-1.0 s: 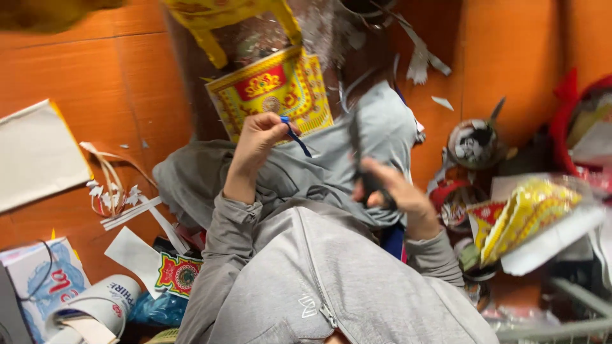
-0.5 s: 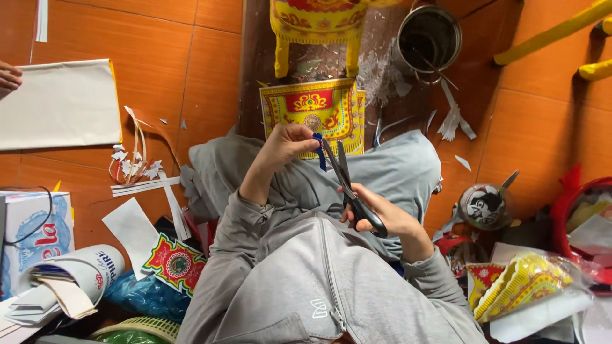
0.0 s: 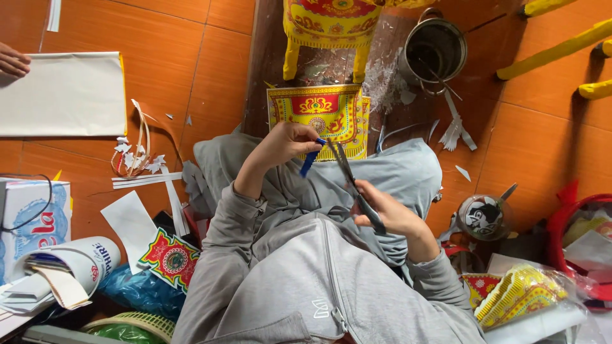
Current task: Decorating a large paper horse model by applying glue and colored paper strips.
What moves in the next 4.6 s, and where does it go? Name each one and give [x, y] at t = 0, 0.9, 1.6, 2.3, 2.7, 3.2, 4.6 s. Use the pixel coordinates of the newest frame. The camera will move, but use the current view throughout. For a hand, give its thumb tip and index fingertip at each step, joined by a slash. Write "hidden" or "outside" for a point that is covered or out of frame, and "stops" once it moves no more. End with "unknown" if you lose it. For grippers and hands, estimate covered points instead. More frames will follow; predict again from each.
black-handled scissors: [356, 191] [315, 177] [290, 184] [312, 143] [339, 142] [282, 186] [300, 163]
short blue paper strip: [311, 158] [287, 167] [262, 177] [299, 163] [319, 156] [300, 144] hidden
left hand: [320, 149]/[318, 147] [298, 154]/[304, 151] [275, 159]/[278, 159] [302, 164]/[303, 159] [310, 160]/[305, 153] [297, 144]/[304, 141] [274, 150]/[273, 152]
right hand: [354, 224]/[349, 183] [317, 205]/[326, 161] [299, 205]/[300, 166] [309, 163]/[311, 131] [333, 153]/[342, 131] [309, 188]/[287, 171] [299, 195]/[302, 152]

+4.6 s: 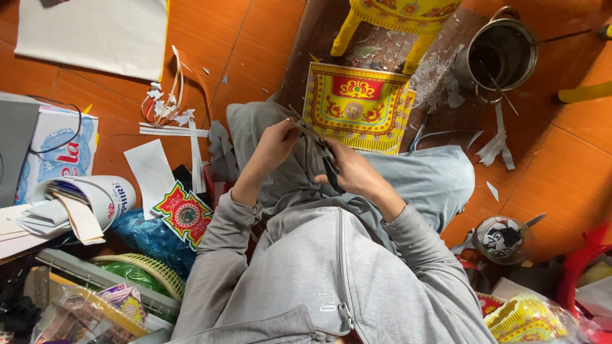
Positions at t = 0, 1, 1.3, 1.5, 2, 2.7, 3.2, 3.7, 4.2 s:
black-handled scissors: [323, 151] [322, 119] [488, 203] [480, 227] [510, 240] stops
short blue paper strip: hidden [246, 135] [322, 129] [366, 149] [379, 171] [340, 159] [304, 163] hidden hidden
thin glue applicator stick: [497, 86] [497, 86] [497, 86] hidden hidden hidden [488, 70] [471, 8] outside
left hand: [298, 130]/[296, 132] [247, 111]/[253, 114] [329, 109]/[332, 116] [378, 133]/[381, 136] [392, 165]/[393, 160] [355, 137]/[357, 142] [322, 127]/[322, 122] [287, 112]/[284, 111] [285, 109]/[282, 110]
right hand: [314, 181]/[325, 139] [326, 136]/[327, 109] [457, 203]/[492, 198] [459, 228]/[487, 226] [466, 208]/[479, 202] [524, 147]/[529, 143] [495, 99]/[496, 90] [468, 56]/[468, 45] [465, 39]/[458, 34]

